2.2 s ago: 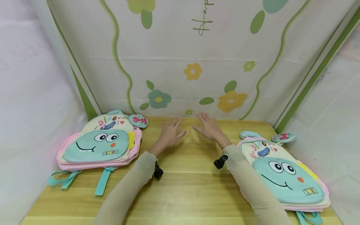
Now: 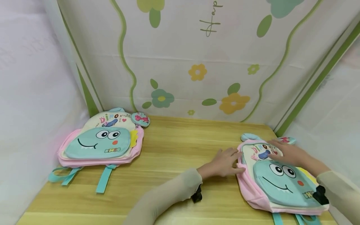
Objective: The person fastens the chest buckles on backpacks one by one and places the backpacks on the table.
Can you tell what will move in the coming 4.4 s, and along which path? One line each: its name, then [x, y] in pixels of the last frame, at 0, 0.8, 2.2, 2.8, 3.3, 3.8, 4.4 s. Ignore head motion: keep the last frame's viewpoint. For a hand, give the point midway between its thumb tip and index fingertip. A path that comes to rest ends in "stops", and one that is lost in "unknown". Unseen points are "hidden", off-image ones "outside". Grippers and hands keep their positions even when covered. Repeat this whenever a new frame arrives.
pink and teal dinosaur backpack: [279, 176] [277, 177] [261, 166] [243, 156] [225, 151] stops
left hand: [246, 162] [247, 170] [231, 157] [213, 148] [197, 144] stops
right hand: [270, 150] [276, 160] [260, 150] [241, 141] [226, 137] [225, 142] [244, 158]

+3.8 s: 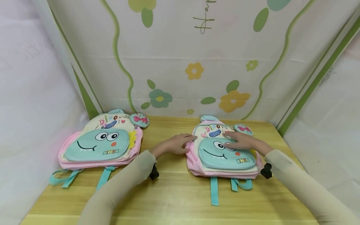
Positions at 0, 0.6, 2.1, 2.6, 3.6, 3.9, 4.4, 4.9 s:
pink and teal dinosaur backpack: [222, 150] [221, 150] [208, 147] stops
right hand: [225, 140] [244, 157] [231, 158] [231, 158] [237, 155] [237, 155] [237, 157] [238, 158]

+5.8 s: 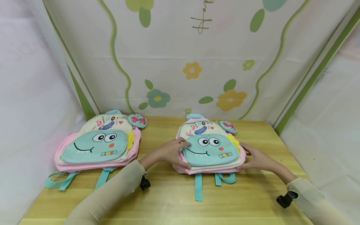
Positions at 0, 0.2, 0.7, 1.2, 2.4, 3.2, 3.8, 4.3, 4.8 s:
pink and teal dinosaur backpack: [209, 146] [209, 145] [209, 143] [210, 142] [212, 137] [217, 134] [219, 133] stops
left hand: [191, 157] [191, 157] [190, 157] [189, 156] [196, 156] [204, 155] [208, 154] [212, 154] [214, 151]
right hand: [239, 155] [240, 152] [238, 145] [237, 139] [235, 125] [232, 116] [228, 113] [226, 112] [218, 112]

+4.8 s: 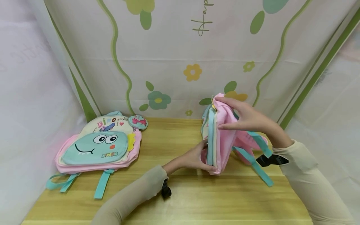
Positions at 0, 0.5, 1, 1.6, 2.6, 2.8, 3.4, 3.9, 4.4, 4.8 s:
pink and teal dinosaur backpack: [220, 134] [216, 133] [214, 134] [210, 135] [204, 135] [202, 135] [199, 135] [196, 135] [194, 135] [191, 134]
left hand: [215, 152] [212, 154] [206, 149] [196, 118] [195, 113] [191, 113] [188, 113] [187, 112] [184, 111] [180, 111]
right hand: [219, 113] [212, 113] [209, 113] [203, 113] [201, 116] [203, 118] [204, 125] [204, 135] [205, 142] [206, 149]

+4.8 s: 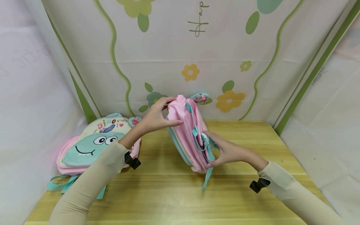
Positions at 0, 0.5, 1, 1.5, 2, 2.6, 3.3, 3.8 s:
pink and teal dinosaur backpack: [190, 133] [188, 135] [186, 136] [184, 137] [186, 140] [188, 144] [192, 145] [196, 146]
left hand: [178, 111] [175, 112] [171, 115] [167, 119] [165, 125] [164, 136] [167, 148] [169, 153]
right hand: [205, 148] [207, 150] [204, 154] [204, 155] [207, 155] [211, 157] [215, 157] [220, 157]

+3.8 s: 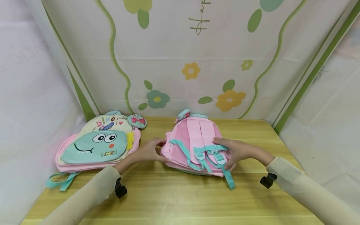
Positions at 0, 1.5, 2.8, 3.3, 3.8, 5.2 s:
left hand: [169, 152] [173, 158] [204, 142] [215, 148] [218, 150] [219, 152]

